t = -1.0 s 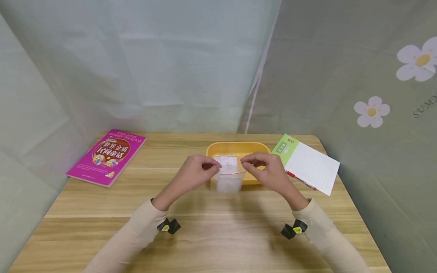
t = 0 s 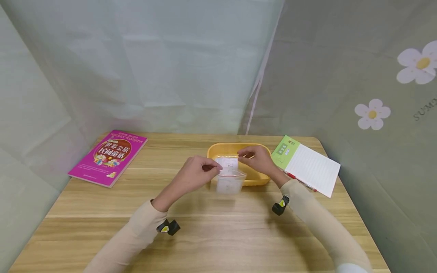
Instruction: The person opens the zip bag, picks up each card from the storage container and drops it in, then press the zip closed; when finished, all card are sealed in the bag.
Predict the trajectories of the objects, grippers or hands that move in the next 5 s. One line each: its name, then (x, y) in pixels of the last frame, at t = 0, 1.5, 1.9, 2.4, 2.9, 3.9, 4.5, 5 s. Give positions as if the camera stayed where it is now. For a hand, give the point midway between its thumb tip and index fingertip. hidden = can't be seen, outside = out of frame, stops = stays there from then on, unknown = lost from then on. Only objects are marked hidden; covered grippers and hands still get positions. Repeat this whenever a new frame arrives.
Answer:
small white printed card: (229, 165) (229, 165) (231, 164) (233, 163) (237, 160) (239, 151) (237, 157) (236, 163)
right hand: (231, 157) (228, 163) (229, 162) (232, 156) (237, 152) (242, 142) (243, 149) (241, 156)

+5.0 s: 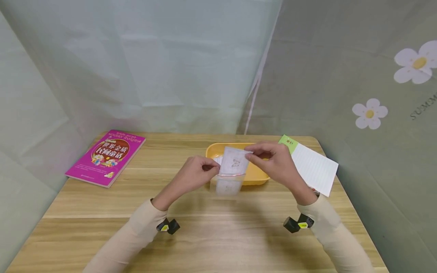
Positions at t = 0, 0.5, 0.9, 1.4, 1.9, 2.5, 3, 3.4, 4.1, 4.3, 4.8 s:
small white printed card: (234, 162) (231, 168) (230, 175) hidden hidden hidden hidden hidden hidden hidden hidden
right hand: (239, 155) (235, 161) (232, 165) (233, 164) (232, 155) (227, 158) (227, 160) (226, 162) stops

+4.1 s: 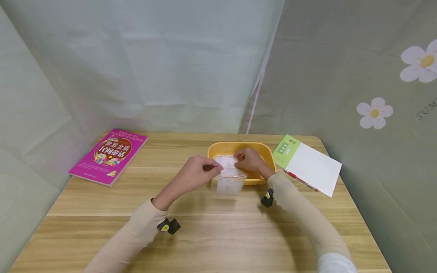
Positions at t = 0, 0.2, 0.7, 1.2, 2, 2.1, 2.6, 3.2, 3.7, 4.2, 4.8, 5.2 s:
small white printed card: (229, 164) (229, 164) (229, 163) (231, 163) (235, 159) (236, 157) (239, 149) (238, 153) (236, 162) (233, 166) (231, 175) hidden
right hand: (227, 162) (227, 162) (226, 163) (230, 158) (235, 150) (236, 149) (243, 142) (245, 146) (242, 153) (238, 159) (234, 165) (234, 162)

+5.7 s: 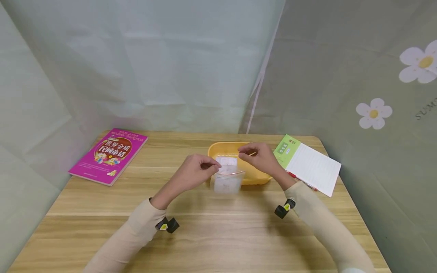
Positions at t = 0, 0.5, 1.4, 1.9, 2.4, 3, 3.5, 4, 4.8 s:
small white printed card: (228, 165) (228, 165) (228, 165) (228, 165) (229, 165) (231, 162) (234, 161) (237, 157) (244, 148)
right hand: (231, 154) (230, 157) (228, 162) (228, 163) (227, 163) (230, 160) (234, 156) (238, 150) (248, 141)

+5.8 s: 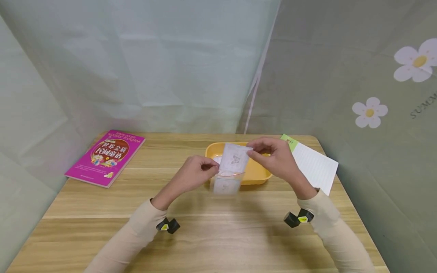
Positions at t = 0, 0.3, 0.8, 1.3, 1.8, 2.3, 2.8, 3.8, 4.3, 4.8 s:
small white printed card: (235, 159) (233, 162) (230, 168) (228, 176) hidden hidden hidden hidden hidden hidden
right hand: (241, 152) (238, 155) (235, 161) (231, 167) (232, 166) (231, 156) (227, 157) (225, 161) stops

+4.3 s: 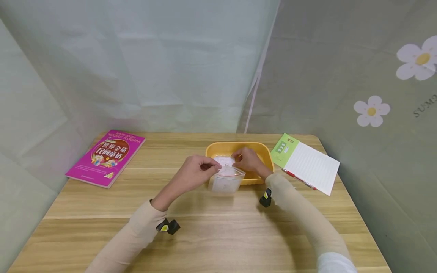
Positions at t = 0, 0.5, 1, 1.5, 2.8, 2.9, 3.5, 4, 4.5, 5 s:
small white printed card: (226, 164) (227, 163) (228, 163) (231, 161) (234, 151) (235, 150) (234, 155) (234, 161) (231, 166) (230, 169)
right hand: (225, 162) (226, 161) (227, 158) (230, 155) (239, 142) (241, 141) (243, 146) (242, 153) (236, 158) (235, 160)

